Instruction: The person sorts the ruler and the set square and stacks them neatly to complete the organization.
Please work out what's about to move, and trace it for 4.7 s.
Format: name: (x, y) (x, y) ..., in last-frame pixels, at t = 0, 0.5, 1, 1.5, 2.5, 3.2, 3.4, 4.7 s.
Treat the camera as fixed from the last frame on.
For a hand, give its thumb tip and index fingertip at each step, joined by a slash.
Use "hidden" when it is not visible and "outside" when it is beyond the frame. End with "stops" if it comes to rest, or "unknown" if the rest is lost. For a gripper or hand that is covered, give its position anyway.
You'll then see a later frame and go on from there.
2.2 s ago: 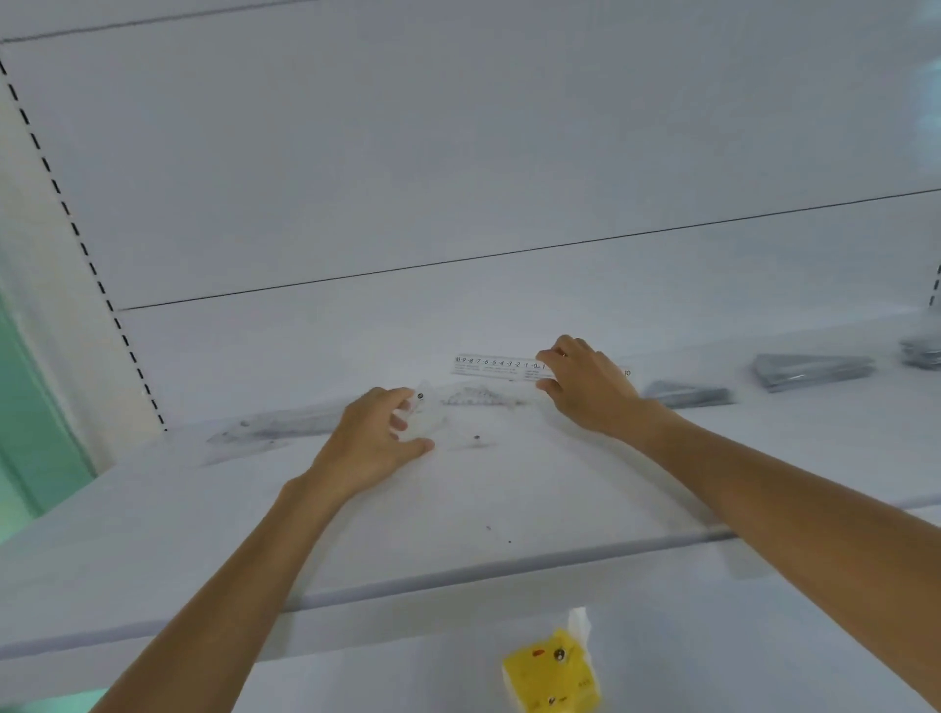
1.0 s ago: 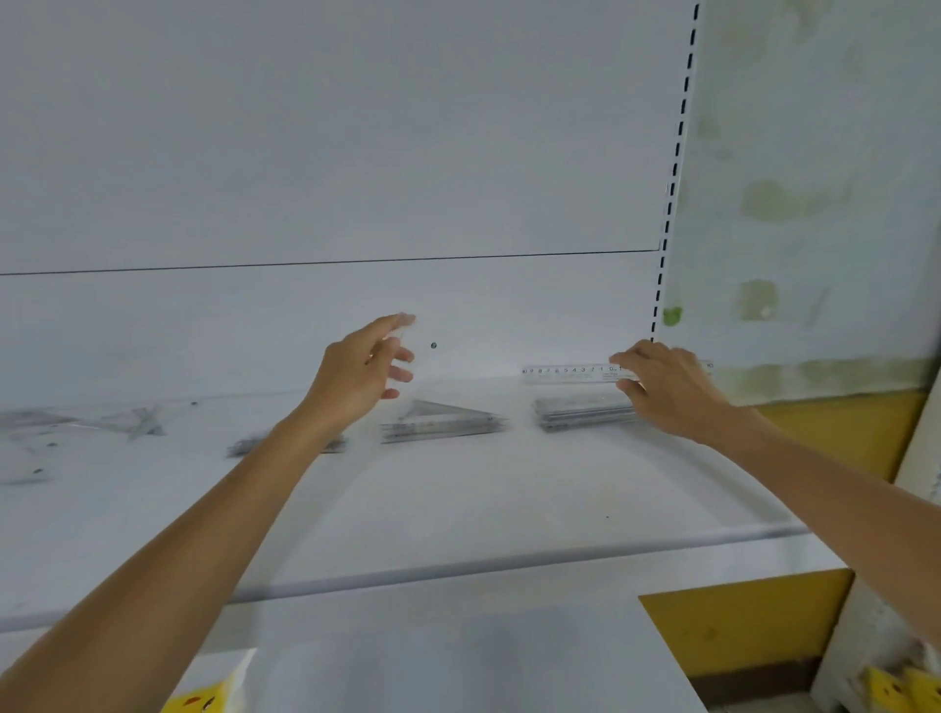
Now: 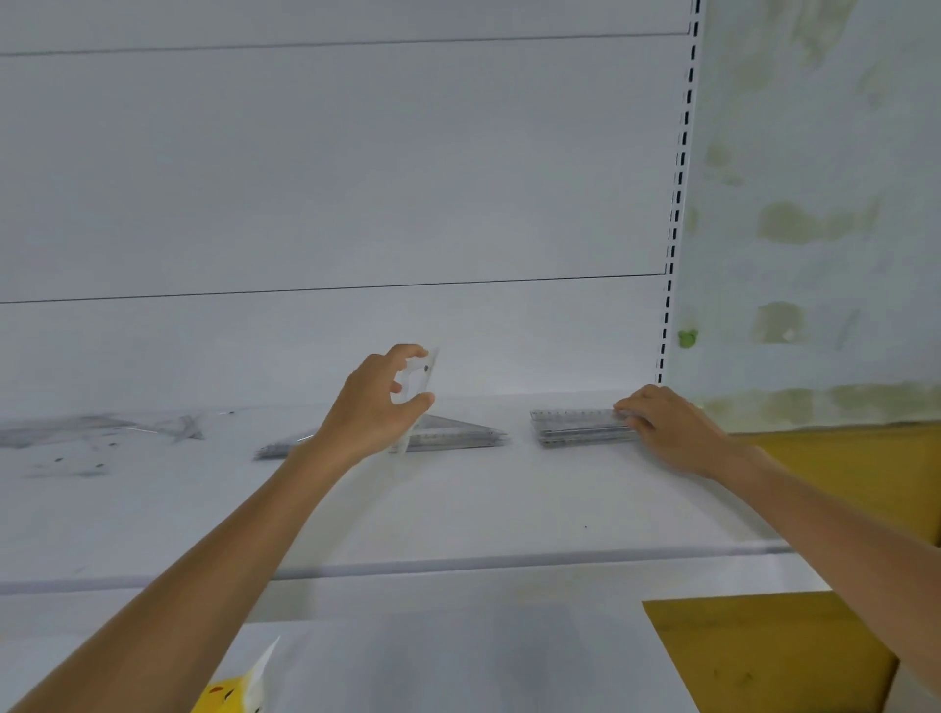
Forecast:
clear straight ruler: (617, 420) (670, 468) stops
clear long set square: (416, 390) (449, 390) (452, 425) (444, 425) stops
left hand: (432, 390)/(429, 349) (457, 394)/(440, 383) (449, 424)/(439, 414) (419, 417)/(422, 403) outside outside outside outside
right hand: (637, 412)/(616, 411) (495, 484)/(492, 472) (499, 479)/(490, 462) (494, 476)/(483, 466) (64, 463)/(88, 447) (49, 459)/(84, 422) (74, 445)/(75, 412) (41, 435)/(97, 401)

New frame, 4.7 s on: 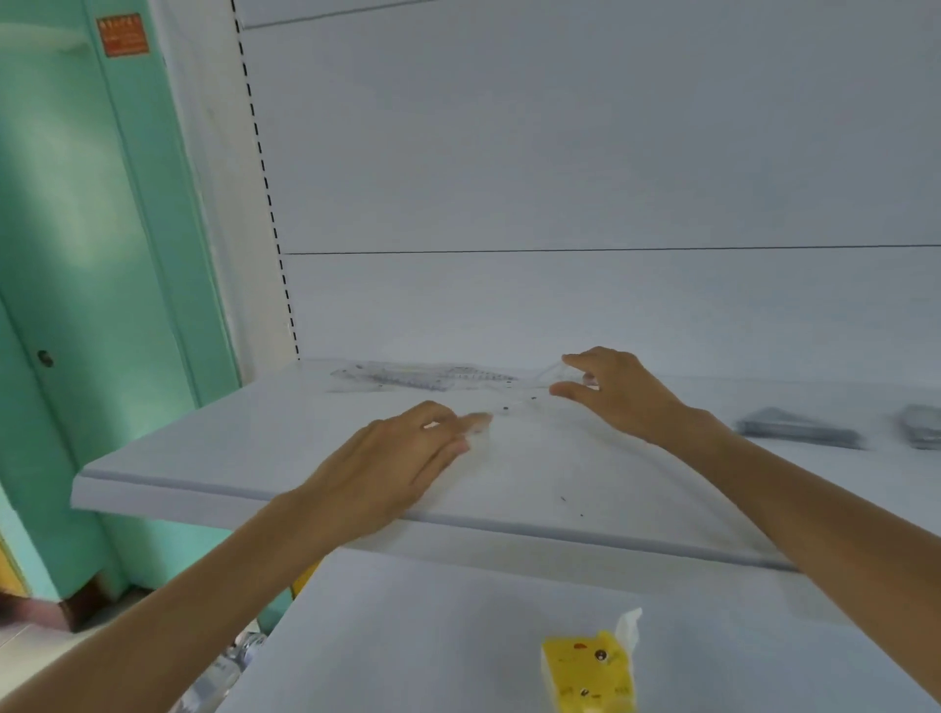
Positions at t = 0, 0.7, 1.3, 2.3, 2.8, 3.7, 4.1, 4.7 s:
clear small set square: (556, 381) (787, 403) (802, 416) hidden hidden hidden hidden hidden
clear small set square: (482, 425) (715, 412) (719, 388) (808, 417) (778, 415) stops
clear small set square: hidden hidden hidden hidden hidden (391, 375) (386, 363) (395, 357)
clear long set square: hidden hidden hidden hidden hidden (437, 369) (432, 372) (438, 344)
left hand: (468, 432)/(500, 408) (717, 432)/(713, 389) (725, 397)/(704, 377) (810, 416)/(795, 386) (693, 407)/(695, 400) (381, 368)/(384, 362) (383, 348)/(393, 345) (387, 341)/(397, 348)
right hand: (549, 385)/(561, 354) (794, 400)/(788, 376) (821, 460)/(796, 425) (845, 473)/(808, 449) (799, 454)/(774, 424) (427, 371)/(441, 344) (438, 367)/(438, 366) (436, 361)/(449, 320)

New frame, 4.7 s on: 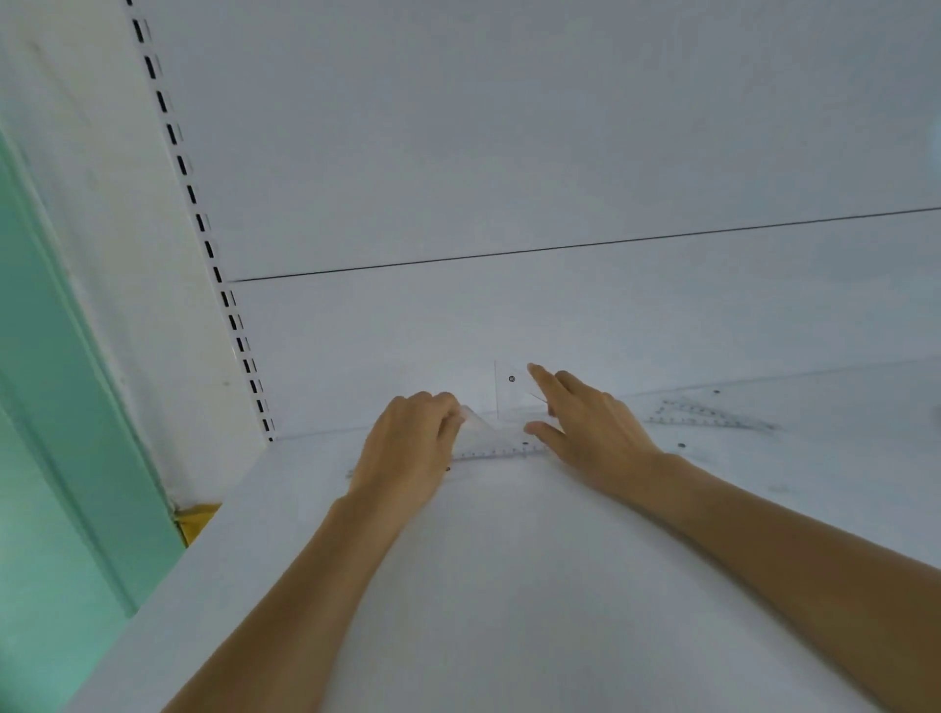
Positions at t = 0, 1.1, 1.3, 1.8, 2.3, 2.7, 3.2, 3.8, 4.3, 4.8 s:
clear small set square: (470, 423) outside outside outside outside outside outside stops
clear long set square: (523, 391) outside outside outside outside outside stops
clear straight ruler: hidden hidden hidden hidden hidden hidden hidden hidden (499, 444) (473, 448)
left hand: (454, 402)/(462, 407) outside/(915, 343) outside outside outside outside outside (496, 481)/(501, 468) (464, 456)/(452, 435) (474, 469)/(467, 441)
right hand: (523, 416)/(525, 353) outside outside outside outside outside outside (669, 426)/(640, 382) (575, 420)/(560, 395) (563, 408)/(539, 403)

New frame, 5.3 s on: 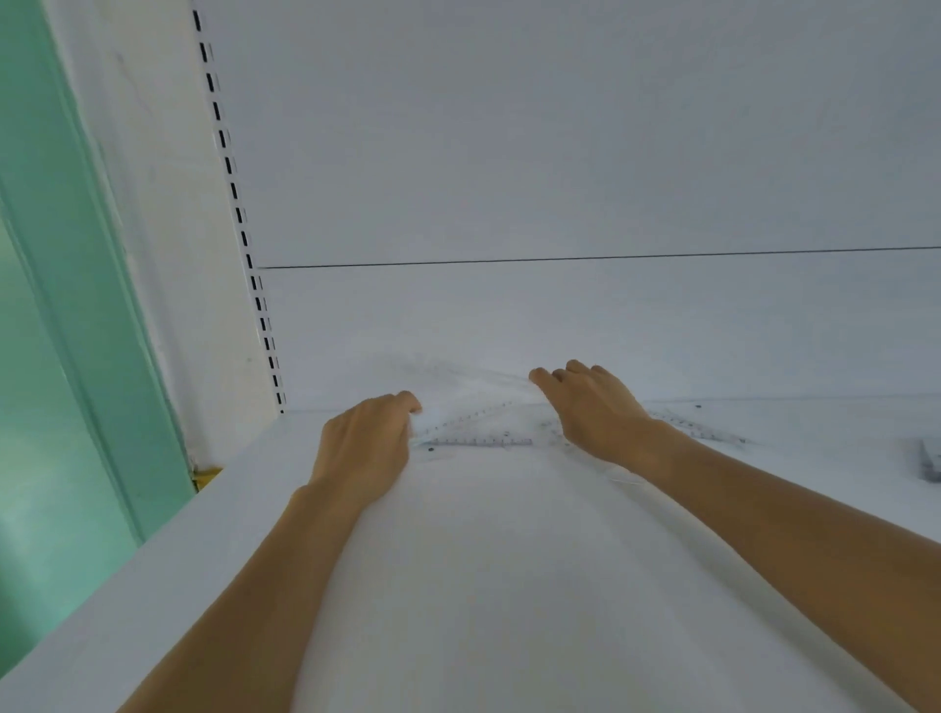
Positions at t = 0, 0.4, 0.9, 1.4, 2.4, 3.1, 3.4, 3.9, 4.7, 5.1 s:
clear straight ruler: (456, 420) (502, 408) (888, 370) outside outside outside outside outside stops
clear straight ruler: (500, 376) (615, 389) outside outside outside outside hidden hidden hidden hidden
left hand: (392, 410)/(416, 394) (474, 430)/(464, 402) (844, 389)/(812, 360) outside outside outside outside outside (629, 592)/(610, 554) (519, 525)/(511, 500)
right hand: (574, 393)/(541, 376) (638, 390)/(668, 394) outside outside outside outside outside outside (759, 507)/(712, 467) (640, 444)/(608, 412)

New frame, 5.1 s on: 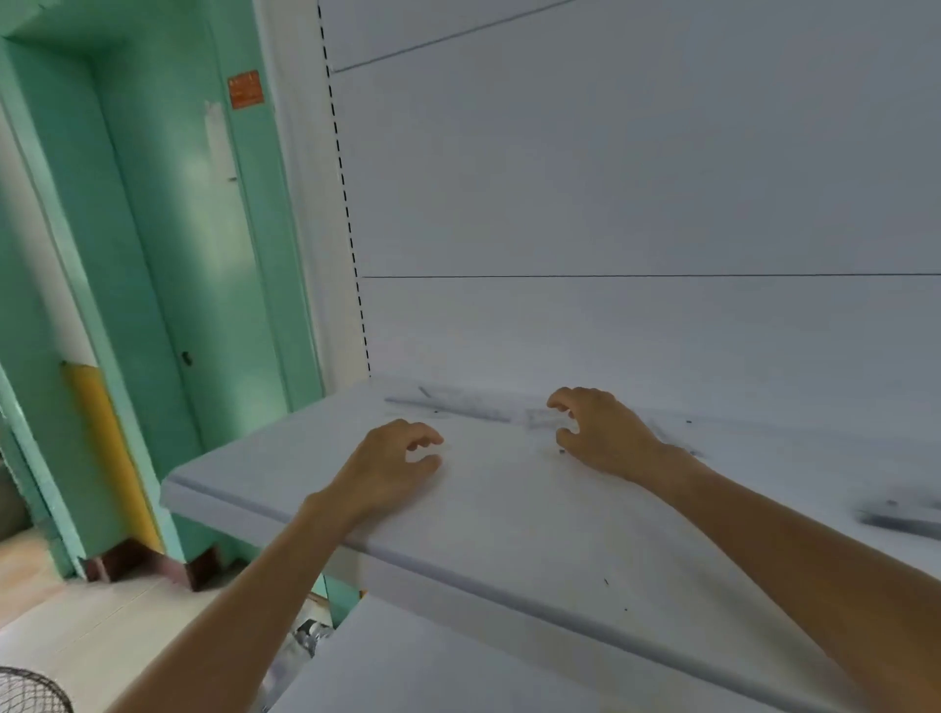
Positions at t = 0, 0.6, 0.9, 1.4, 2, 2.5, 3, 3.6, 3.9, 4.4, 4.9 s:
clear straight ruler: (448, 410) (448, 410) (448, 401) (454, 384) (699, 414) outside outside outside outside outside outside
clear long set square: (547, 419) (537, 412) (519, 406) (532, 401) (871, 479) outside outside outside stops
left hand: (437, 453)/(443, 439) (426, 396)/(431, 386) (430, 403)/(440, 388) (423, 386)/(435, 382) (634, 398)/(661, 392) outside outside outside outside outside outside
right hand: (558, 424)/(547, 397) (538, 417)/(541, 399) (545, 407)/(531, 394) (560, 402)/(549, 384) (897, 480)/(885, 489) outside outside outside outside outside outside

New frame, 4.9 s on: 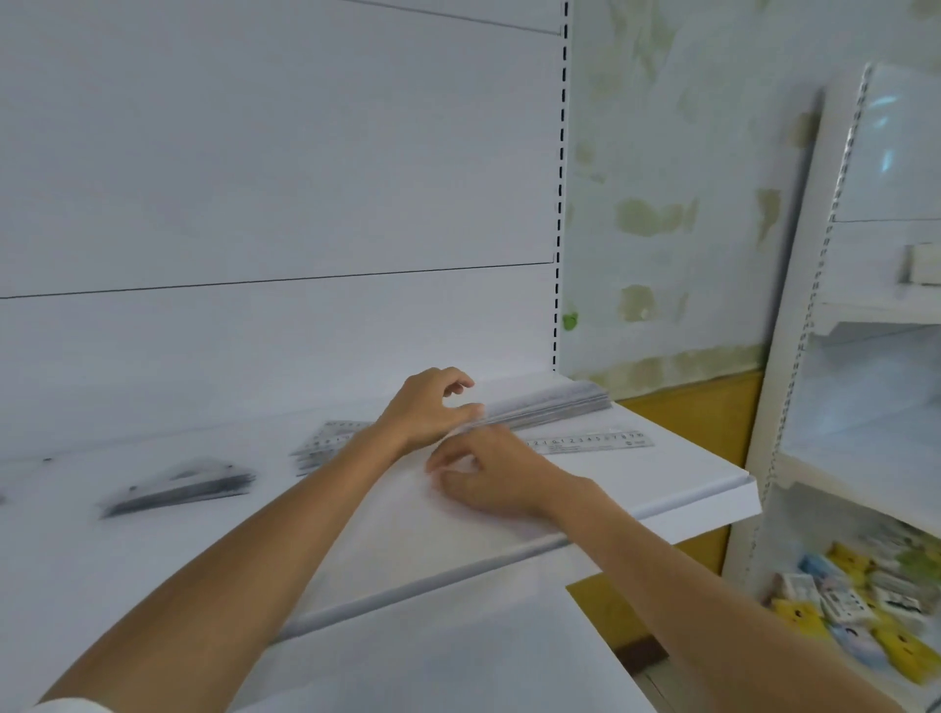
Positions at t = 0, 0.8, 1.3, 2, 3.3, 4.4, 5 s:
clear small set square: hidden hidden outside outside outside outside (42, 525)
clear long set square: hidden hidden outside outside outside outside (216, 453)
left hand: (482, 406)/(475, 384) outside outside outside outside outside (41, 559)/(71, 494)
right hand: (437, 469)/(422, 465) outside outside outside outside outside (228, 451)/(239, 420)

